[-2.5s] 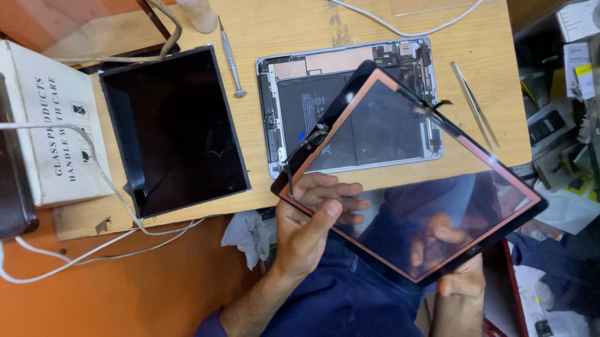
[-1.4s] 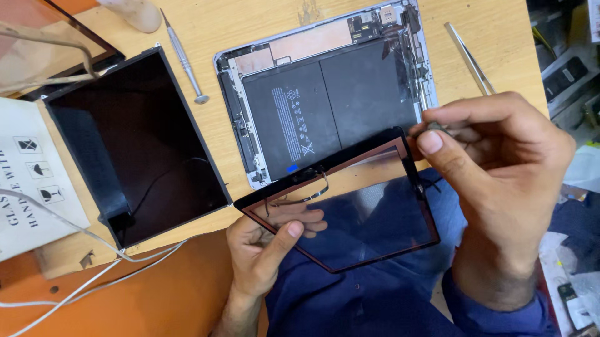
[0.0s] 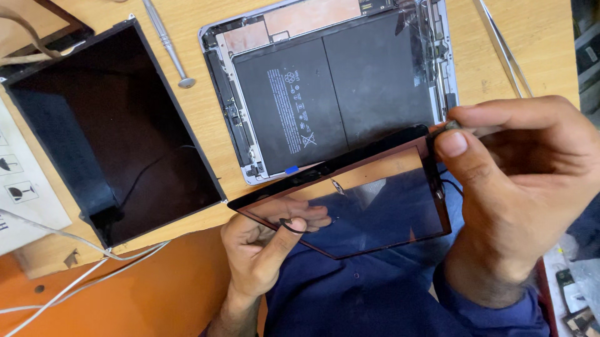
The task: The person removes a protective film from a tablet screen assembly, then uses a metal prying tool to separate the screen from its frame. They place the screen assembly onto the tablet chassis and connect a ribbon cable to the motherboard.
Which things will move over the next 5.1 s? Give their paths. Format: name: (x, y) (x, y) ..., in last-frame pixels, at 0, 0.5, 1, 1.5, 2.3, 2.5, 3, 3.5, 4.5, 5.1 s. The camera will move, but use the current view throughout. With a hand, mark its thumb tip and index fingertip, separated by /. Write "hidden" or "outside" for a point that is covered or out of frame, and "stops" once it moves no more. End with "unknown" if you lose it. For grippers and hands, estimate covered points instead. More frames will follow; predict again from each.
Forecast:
right hand: (447, 126)/(469, 122) (447, 131)/(471, 125) (449, 132)/(474, 123) (451, 130)/(471, 122) (448, 135)/(476, 131) (450, 138)/(479, 134) stops

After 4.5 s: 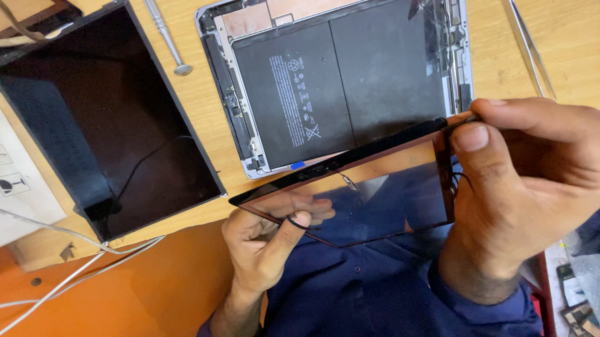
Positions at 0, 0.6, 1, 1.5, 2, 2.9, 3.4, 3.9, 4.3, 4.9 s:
black-bordered touchscreen glass panel: (352, 186) (351, 185) (351, 186) (351, 186) (351, 186) (351, 187) (351, 187) (352, 188) (350, 206) (347, 214)

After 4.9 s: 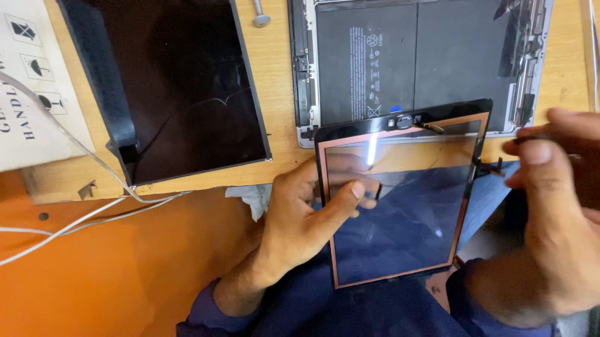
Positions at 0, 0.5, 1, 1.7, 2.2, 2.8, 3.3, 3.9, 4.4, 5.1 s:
black-bordered touchscreen glass panel: (401, 198) (414, 196) (404, 205) (401, 202) (400, 207) stops
small flat metal blade: (527, 139) (430, 117) (385, 115) (386, 117) (385, 114) stops
left hand: (359, 185)/(364, 168) (383, 181)/(383, 151) (382, 190)/(390, 156) (382, 195)/(389, 149) (379, 194)/(390, 155) (381, 190)/(389, 156) stops
right hand: (538, 152)/(537, 142) (442, 126)/(438, 97) (402, 120)/(388, 99) (404, 120)/(390, 101) (398, 113)/(391, 95) (395, 112)/(391, 93) stops

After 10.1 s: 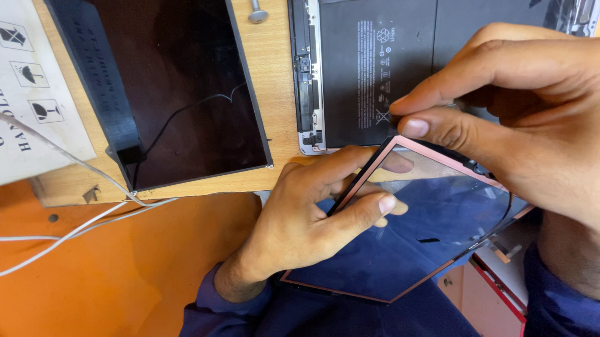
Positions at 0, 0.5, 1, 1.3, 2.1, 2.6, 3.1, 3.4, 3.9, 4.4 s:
right hand: (408, 120)/(405, 99) (413, 118)/(411, 98) (410, 118)/(408, 98) (410, 117)/(407, 96) (410, 117)/(410, 99) (412, 120)/(412, 102) (414, 120)/(414, 102) (417, 121)/(413, 104) (418, 141)/(415, 113) (414, 131)/(408, 104)

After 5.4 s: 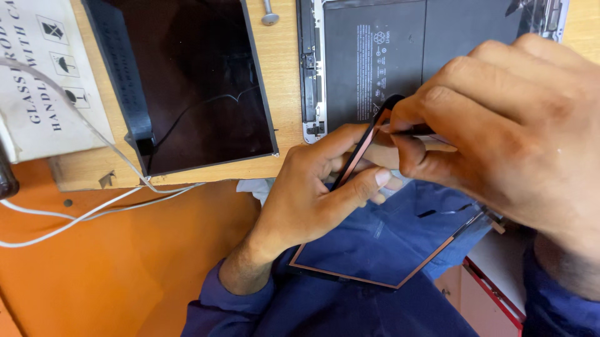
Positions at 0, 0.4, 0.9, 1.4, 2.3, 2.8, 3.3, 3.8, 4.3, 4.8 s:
black-bordered touchscreen glass panel: (394, 198) (438, 152) (415, 168) (415, 156) (450, 137) (446, 134) (440, 131) (444, 135) (449, 140) (450, 142)
small flat metal blade: (412, 130) (412, 133) (422, 106) outside outside outside outside hidden hidden hidden
clear protective film: hidden hidden (386, 96) (384, 82) (435, 96) (439, 81) (430, 77) (433, 78) (433, 72) (434, 66)
left hand: (383, 177)/(392, 136) (377, 128)/(348, 70) (364, 101)/(363, 93) (366, 100)/(369, 92) (396, 146)/(413, 123) (403, 142)/(402, 137) (399, 147)/(398, 143) (399, 143)/(399, 144) (411, 134)/(397, 138) (409, 134)/(396, 137)
right hand: (397, 166)/(405, 119) (381, 137)/(404, 119) (416, 110)/(439, 101) outside (467, 122)/(477, 88) (487, 105)/(501, 65) (453, 97)/(456, 72) (497, 32)/(501, 8) (491, 11)/outside (489, 8)/outside

